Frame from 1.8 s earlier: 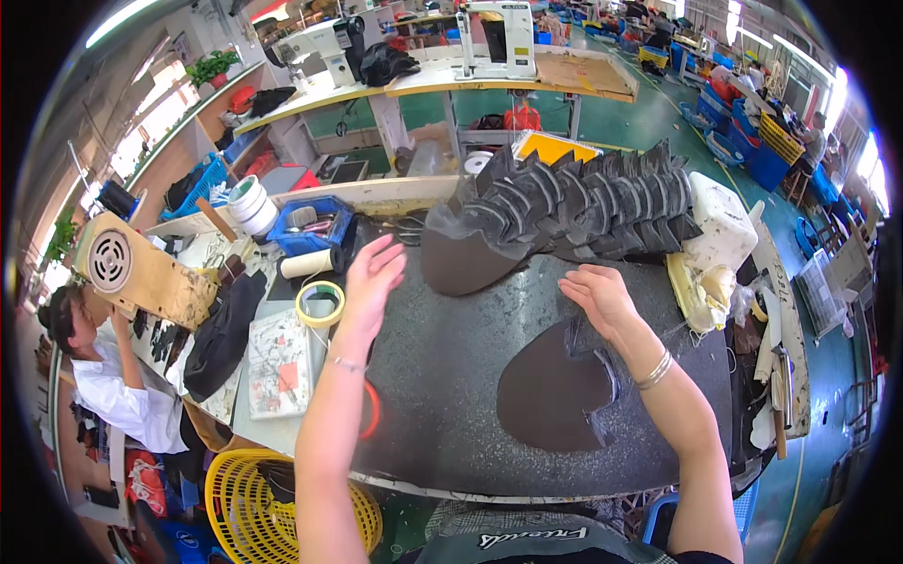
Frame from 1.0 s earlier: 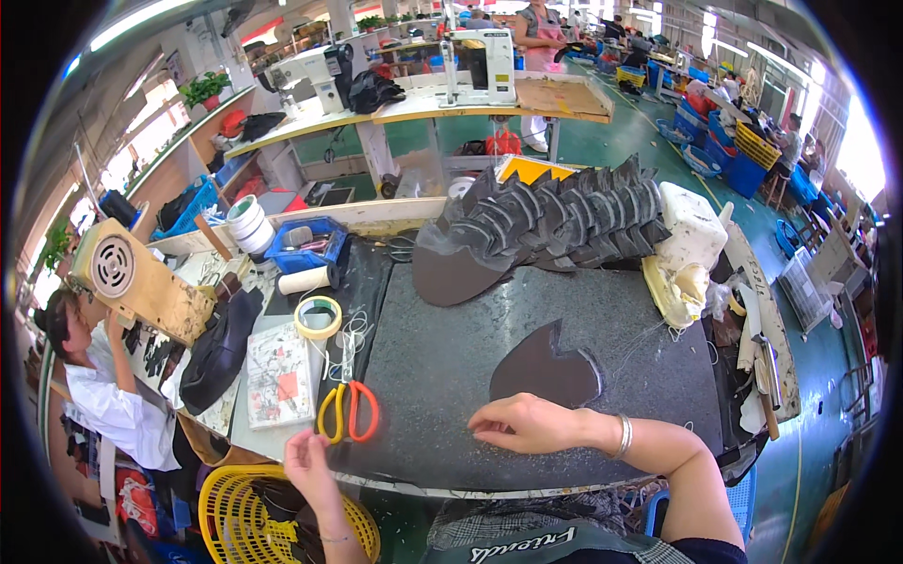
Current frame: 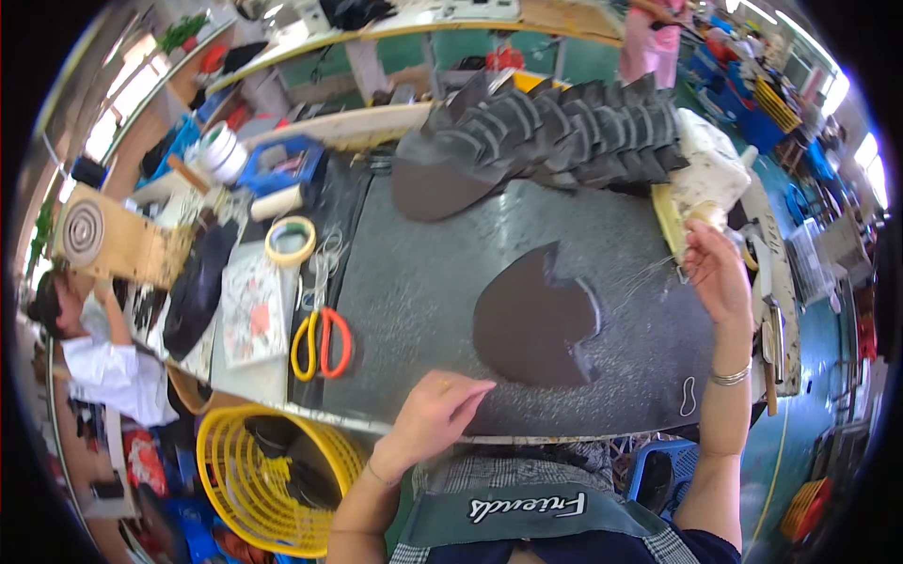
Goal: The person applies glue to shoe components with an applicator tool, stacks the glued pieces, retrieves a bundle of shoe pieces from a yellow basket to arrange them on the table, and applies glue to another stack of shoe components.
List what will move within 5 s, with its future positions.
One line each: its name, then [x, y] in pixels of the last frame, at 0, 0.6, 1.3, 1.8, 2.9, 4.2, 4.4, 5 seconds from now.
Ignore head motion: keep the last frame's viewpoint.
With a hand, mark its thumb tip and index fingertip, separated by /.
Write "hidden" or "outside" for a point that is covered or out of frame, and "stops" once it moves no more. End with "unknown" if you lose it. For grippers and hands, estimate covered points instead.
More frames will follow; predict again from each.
long dark shoe piece with white patch: hidden hidden [506, 84] [489, 274] [446, 334] [461, 313] [469, 302] [451, 281]
yellow glue brush: [691, 231] [691, 231] [691, 231] [691, 231] [719, 267] [538, 317] [533, 301] [596, 327]
left hand: [475, 402]/[486, 388] [330, 411]/[326, 399] [375, 396]/[372, 381] [417, 365]/[390, 323] [424, 338]/[427, 299] [452, 332]/[450, 288] [463, 334]/[455, 282] [426, 293]/[419, 246]
right hand: [697, 230]/[683, 225] [709, 172]/[685, 163] [609, 90]/[570, 130] [520, 311]/[519, 292] [730, 266]/[730, 250] [546, 325]/[545, 310] [540, 314]/[541, 295] [599, 337]/[596, 327]

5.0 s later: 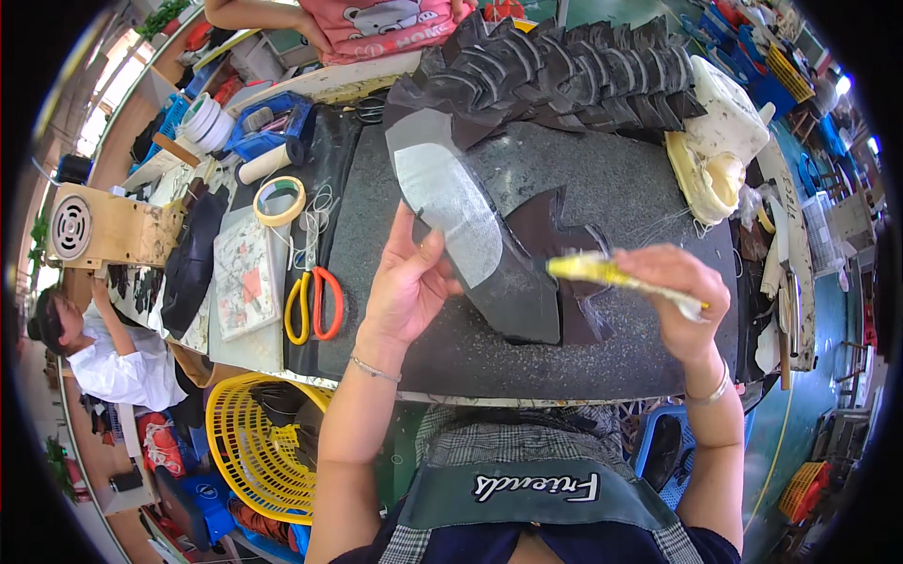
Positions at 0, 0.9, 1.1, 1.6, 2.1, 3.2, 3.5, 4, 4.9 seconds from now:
long dark shoe piece with white patch: [459, 223] [479, 244] [537, 278] [501, 242] [441, 270] [410, 328] [410, 328] [409, 327] [356, 219]
yellow glue brush: [621, 279] [563, 328] [576, 178] [716, 186] [689, 208] [406, 230] [428, 211] [420, 245] [743, 187]
left hand: [429, 235]/[423, 184] [466, 263]/[454, 208] [512, 299]/[512, 235] [405, 276]/[436, 252] [398, 304]/[411, 298] [382, 345]/[398, 335] [376, 338]/[392, 332] [373, 338]/[389, 332] [334, 259]/[341, 254]
right hand: [625, 290]/[623, 278] [584, 315]/[553, 307] [586, 184]/[580, 168] [736, 193]/[736, 177] [715, 209]/[710, 194] [412, 211]/[409, 200] [438, 196]/[434, 189] [443, 256]/[427, 244] [749, 180]/[755, 181]

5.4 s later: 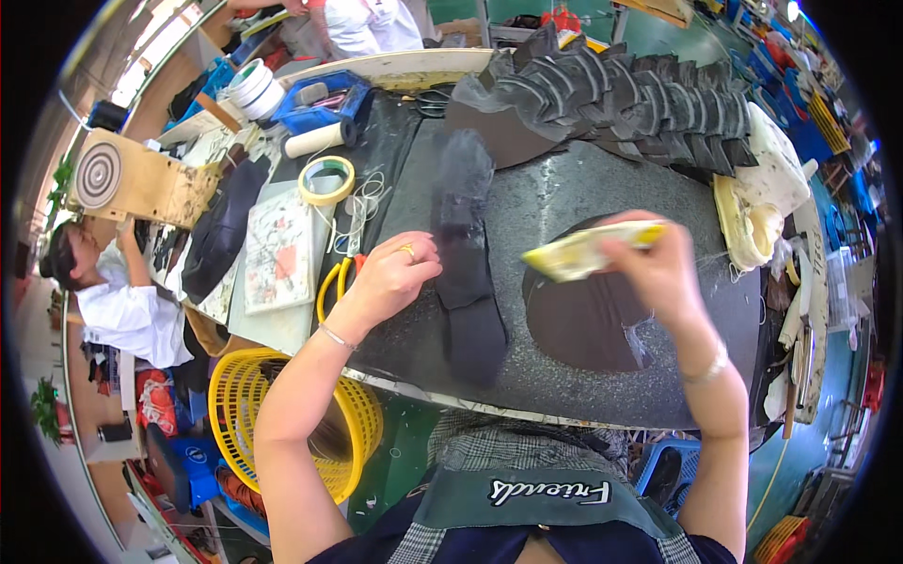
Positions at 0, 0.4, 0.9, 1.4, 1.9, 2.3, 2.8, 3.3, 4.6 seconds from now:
long dark shoe piece with white patch: [464, 257] [461, 252] [463, 246] [458, 242] [456, 246] [457, 245] [454, 248] [444, 249] [452, 263]
yellow glue brush: [590, 248] [490, 251] [474, 265] [513, 380] [503, 338] [497, 341] [492, 282] [463, 149] [462, 196]
left hand: [425, 269]/[435, 267] [418, 282]/[425, 276] [417, 279]/[424, 276] [420, 281]/[425, 276] [419, 283]/[424, 278] [419, 284]/[425, 279] [415, 284]/[424, 278] [406, 270]/[417, 267] [409, 284]/[426, 276]
right hand: [608, 240]/[606, 233] [503, 245]/[495, 239] [497, 279]/[471, 267] [540, 373]/[497, 363] [528, 349]/[507, 338] [527, 352]/[494, 343] [506, 287]/[484, 278] [479, 148]/[469, 138] [473, 197]/[467, 196]

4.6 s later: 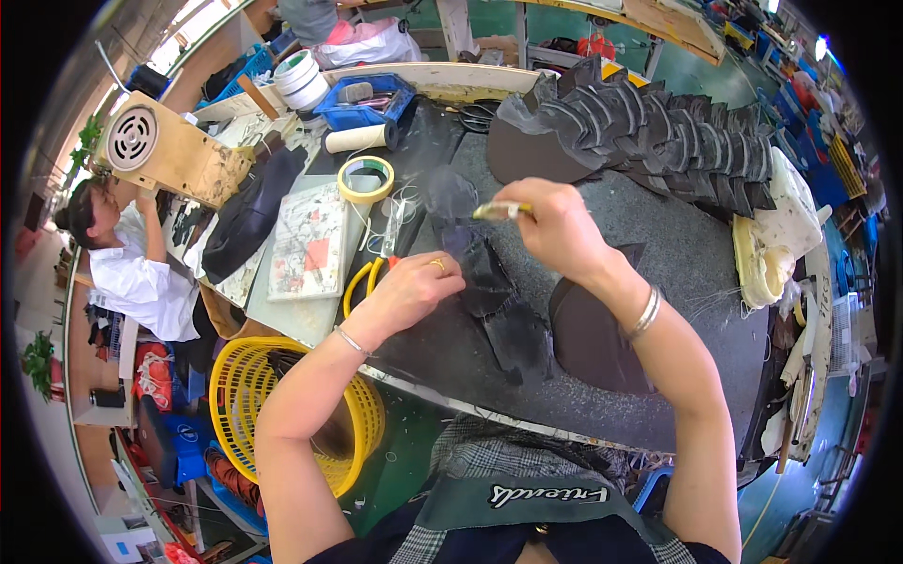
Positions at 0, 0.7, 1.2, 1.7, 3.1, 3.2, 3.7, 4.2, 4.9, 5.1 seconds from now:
long dark shoe piece with white patch: [483, 275] [387, 98] [687, 180] [708, 188] stops
yellow glue brush: [502, 211] [791, 293] [764, 301] stops
string-tied bundle of brown shoe pieces: hidden hidden hidden hidden [308, 425] [316, 428] [323, 430] [308, 433] [269, 386] [268, 314]
left hand: [440, 290]/[458, 284] [378, 170]/[367, 139] [666, 205]/[667, 193] [656, 174]/[631, 141] [340, 430]/[312, 436] [347, 436]/[318, 448] [353, 419]/[315, 434] [318, 436]/[302, 435] [255, 449]/[247, 420] [224, 362]/[231, 326]
right hand: [514, 213]/[509, 212] [793, 307]/[798, 295] [770, 363]/[782, 344] [754, 402]/[762, 387] [512, 403]/[495, 383] [483, 404]/[458, 363] [471, 385]/[431, 332] [471, 382]/[432, 332] [464, 388]/[433, 333] [424, 393]/[420, 318]

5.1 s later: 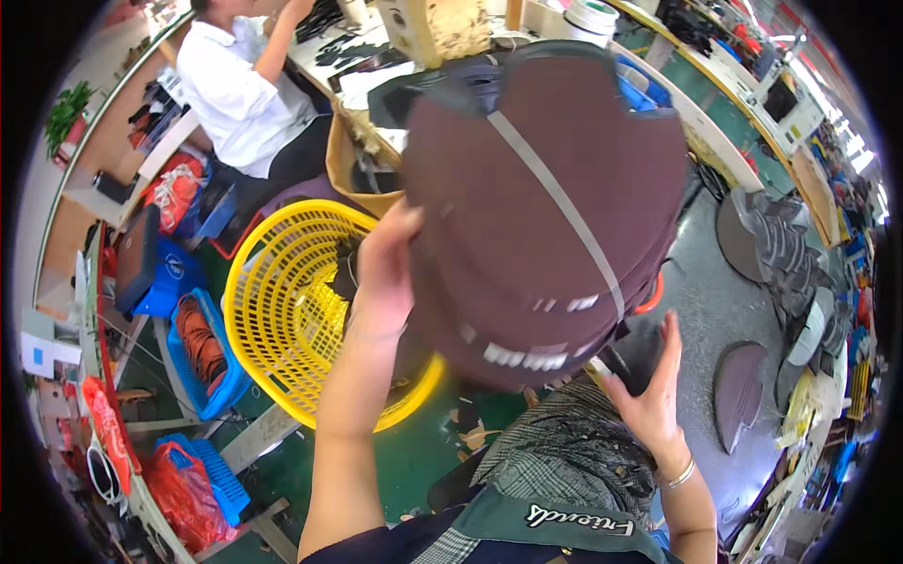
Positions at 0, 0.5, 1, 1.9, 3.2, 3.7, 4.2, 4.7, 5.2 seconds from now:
string-tied bundle of brown shoe pieces: [539, 211] [596, 189] stops
thick loose stack of dark brown shoe pieces: [396, 336] [396, 336] [399, 340] [383, 350] [724, 327] [702, 326] [693, 311] [710, 319] [692, 305]
left hand: [413, 223]/[443, 186] [361, 290]/[342, 284] [394, 344]/[373, 352] [313, 393]/[308, 333] [686, 369]/[694, 315] [651, 378]/[659, 294] [668, 345]/[665, 291] [675, 348]/[671, 290] [669, 351]/[669, 306]
right hand: [603, 382]/[661, 314] [575, 337]/[594, 270] [569, 383]/[567, 304] [588, 360]/[602, 287] [740, 396]/[740, 365] [716, 410]/[748, 352] [756, 373]/[800, 350] [763, 358]/[774, 356] [750, 396]/[794, 349]

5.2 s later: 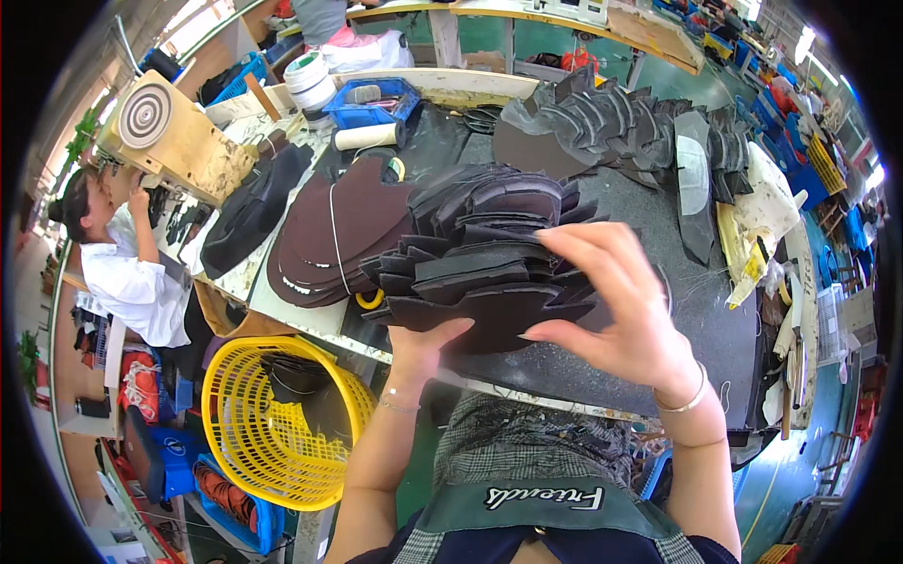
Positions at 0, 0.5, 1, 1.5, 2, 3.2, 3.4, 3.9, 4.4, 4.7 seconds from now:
thick loose stack of dark brown shoe pieces: [483, 261] [481, 258] [480, 265] [498, 255] [499, 259] [504, 268] [501, 265] [509, 269] [519, 300] [612, 303]
left hand: [469, 323]/[444, 284] [450, 310]/[432, 281] [459, 336]/[446, 290] [456, 323]/[414, 260] [459, 308]/[427, 256] [480, 333]/[456, 281] [477, 340]/[451, 282] [466, 361]/[445, 297] [482, 367]/[420, 263] [591, 255]/[556, 201]
right hand: [543, 333]/[547, 252] [534, 355]/[528, 325] [616, 240]/[576, 193] [600, 306]/[586, 222] [607, 257]/[583, 221] [593, 244]/[620, 200] [562, 269]/[571, 251] [592, 258]/[621, 217] [598, 303]/[612, 258] [619, 407]/[657, 345]

